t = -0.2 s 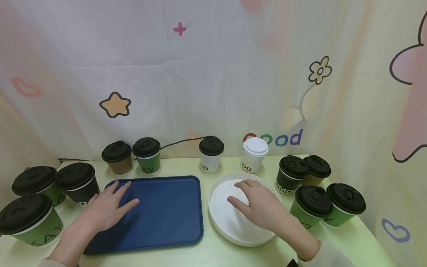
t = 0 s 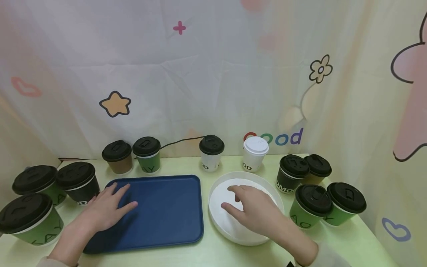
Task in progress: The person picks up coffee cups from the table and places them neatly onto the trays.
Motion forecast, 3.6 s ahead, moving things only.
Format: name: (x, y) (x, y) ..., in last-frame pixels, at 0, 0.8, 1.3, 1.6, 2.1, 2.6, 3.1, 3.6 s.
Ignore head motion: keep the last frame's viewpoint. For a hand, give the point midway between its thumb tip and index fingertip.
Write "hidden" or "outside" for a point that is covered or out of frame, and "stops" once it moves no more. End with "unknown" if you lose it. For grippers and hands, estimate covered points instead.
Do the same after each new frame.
left hand: (140, 189) (137, 195) (136, 199) (136, 201) (136, 205) (136, 206) (135, 210) (133, 210)
right hand: (226, 194) (202, 222) (198, 223) (201, 218) (200, 226) (201, 231) (201, 235) (200, 231)

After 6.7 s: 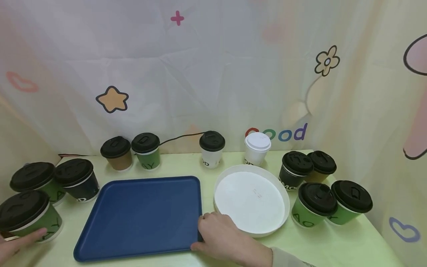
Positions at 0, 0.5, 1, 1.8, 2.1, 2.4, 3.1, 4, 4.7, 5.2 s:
green cup with black lid: hidden hidden hidden (87, 205) (112, 198) (132, 194) (159, 189) (174, 179) (178, 175) (179, 174)

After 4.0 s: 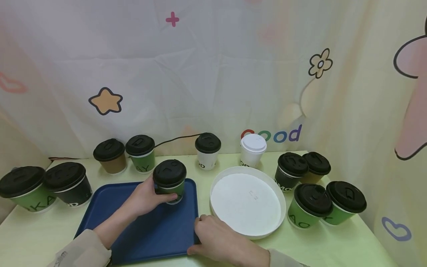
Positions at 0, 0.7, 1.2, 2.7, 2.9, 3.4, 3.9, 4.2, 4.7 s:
left hand: (178, 179) (182, 175) (177, 180) (107, 194) (96, 197) (80, 200) (83, 192) (85, 183) (78, 179)

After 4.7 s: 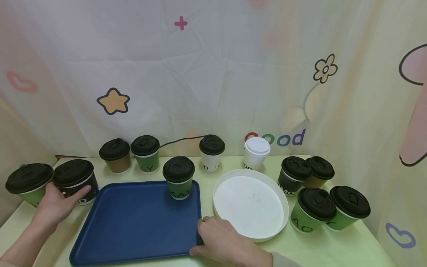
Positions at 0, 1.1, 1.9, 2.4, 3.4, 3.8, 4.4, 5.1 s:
black cup with black lid: (77, 182) (88, 176) (133, 183) (142, 183) (145, 180) stops
left hand: (83, 177) (100, 174) (139, 181) (149, 180) (146, 183) (133, 186) (103, 189) (78, 192)

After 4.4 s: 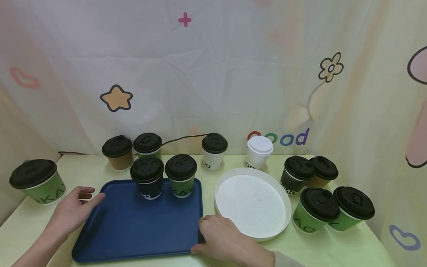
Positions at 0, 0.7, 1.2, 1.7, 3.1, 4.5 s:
green cup with black lid: (38, 182) (38, 182) (35, 179) (35, 179) (65, 175) (115, 180)
left hand: (105, 186) (81, 188) (69, 193) (42, 182) (87, 169) (127, 178)

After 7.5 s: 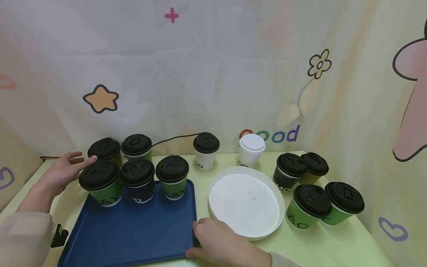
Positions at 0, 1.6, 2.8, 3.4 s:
brown cup with black lid: (105, 152) hidden (65, 176) (50, 185)

